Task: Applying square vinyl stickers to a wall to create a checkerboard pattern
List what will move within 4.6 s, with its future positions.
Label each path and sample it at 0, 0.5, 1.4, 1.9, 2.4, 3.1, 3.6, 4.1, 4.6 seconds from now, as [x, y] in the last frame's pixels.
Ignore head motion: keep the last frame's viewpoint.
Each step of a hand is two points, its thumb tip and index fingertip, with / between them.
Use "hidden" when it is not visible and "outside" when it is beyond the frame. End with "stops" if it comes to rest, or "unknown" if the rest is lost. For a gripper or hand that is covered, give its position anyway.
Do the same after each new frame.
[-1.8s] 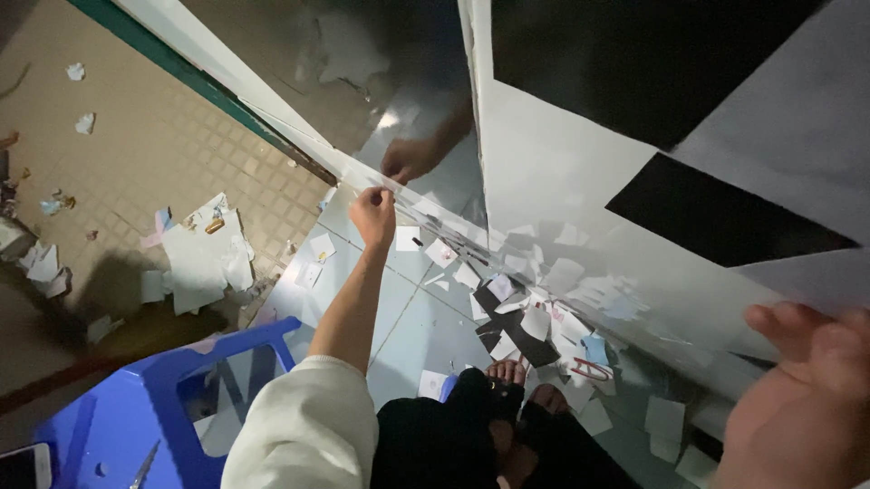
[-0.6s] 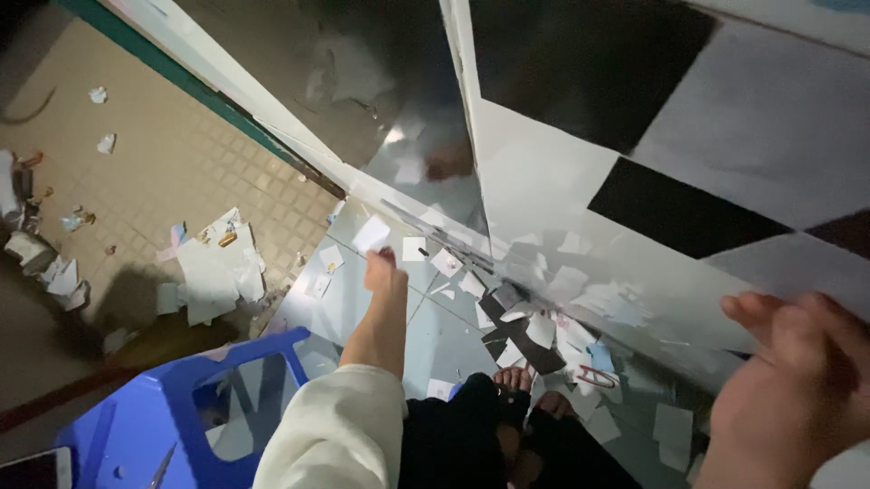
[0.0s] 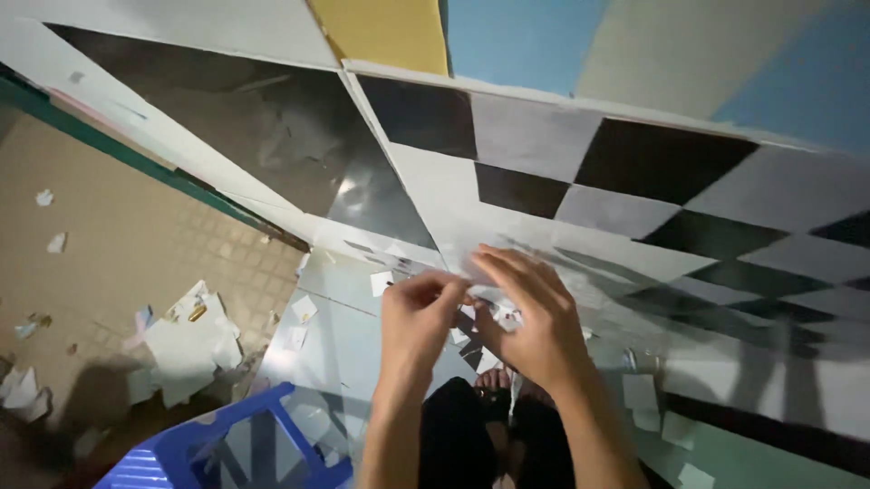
white square vinyl sticker: [476, 288] [472, 261] [435, 172] [436, 171] [434, 171] [435, 170] [435, 171] [437, 166] [440, 164]
left hand: [468, 282]/[473, 293] [465, 238]/[412, 197] [412, 159]/[413, 170] [415, 153]/[414, 164] [412, 152]/[414, 163] [434, 152]/[412, 164] [436, 149]/[414, 169] [428, 150]/[413, 173] [429, 159]/[414, 174]
right hand: [477, 296]/[470, 259] [496, 242]/[535, 193] [471, 165]/[476, 167] [473, 158]/[479, 167] [470, 154]/[477, 167] [466, 152]/[471, 169] [465, 153]/[472, 172] [464, 163]/[473, 183] [471, 175]/[478, 189]

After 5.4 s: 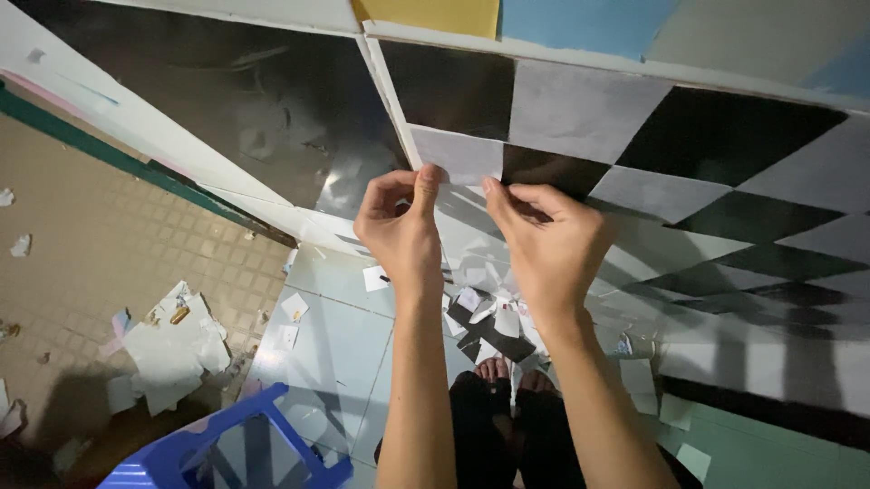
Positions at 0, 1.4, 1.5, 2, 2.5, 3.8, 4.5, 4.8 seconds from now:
left hand: [433, 161]/[423, 176] [435, 163]/[418, 177] [433, 164]/[418, 179] [400, 175]/[388, 186] [518, 223]/[474, 166] [532, 247]/[485, 194] [426, 270]/[414, 282] [441, 260]/[436, 265]
right hand: [489, 179]/[503, 187] [483, 188]/[498, 191] [483, 191]/[498, 191] [504, 210]/[508, 207] [524, 233]/[522, 234] [771, 249]/[741, 211] [741, 227]/[733, 210] [746, 225]/[738, 210]

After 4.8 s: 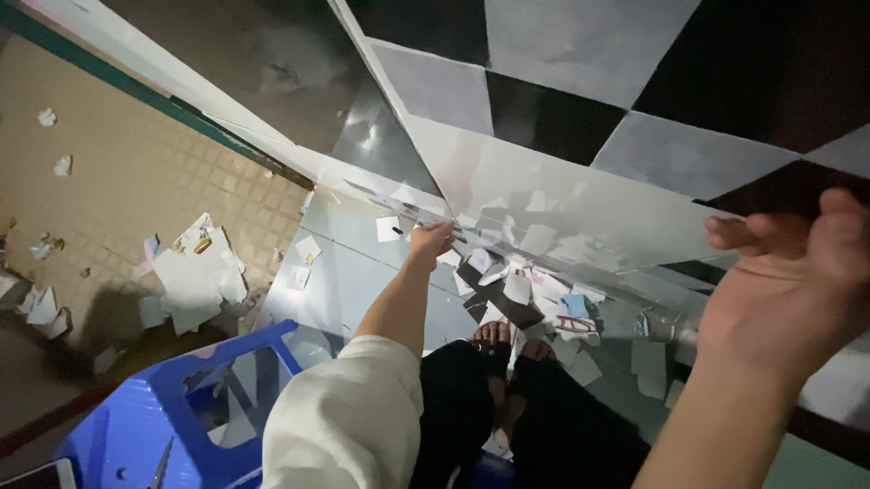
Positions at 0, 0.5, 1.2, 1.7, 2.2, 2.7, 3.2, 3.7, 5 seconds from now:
right hand: [832, 223]/[823, 200] [833, 230]/[830, 206] [845, 226]/[835, 210] [840, 231]/[831, 209] [843, 235]/[833, 215] [848, 240]/[835, 223] [847, 240]/[834, 219] stops

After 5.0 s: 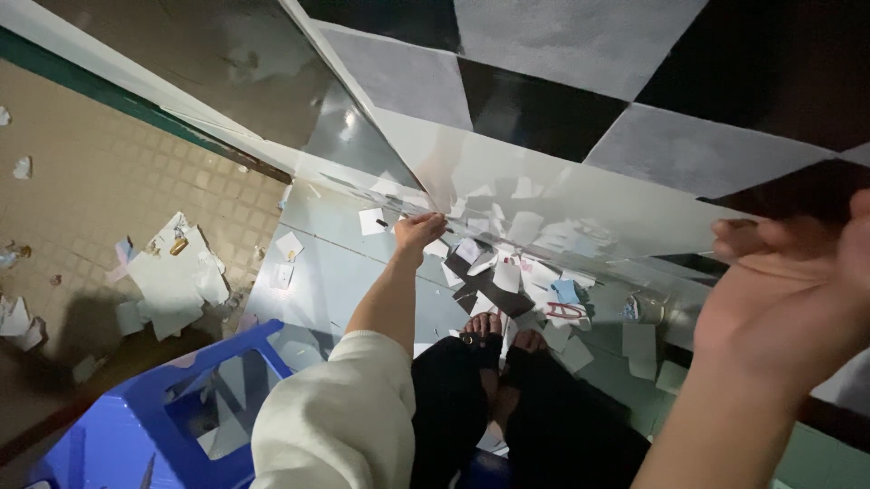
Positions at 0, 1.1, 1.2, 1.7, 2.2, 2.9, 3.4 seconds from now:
left hand: [441, 213]/[441, 217] [441, 212]/[436, 214] [441, 212]/[435, 215] [449, 217]/[432, 222] [438, 218]/[431, 219] [437, 222]/[436, 224] [429, 230]/[429, 231]

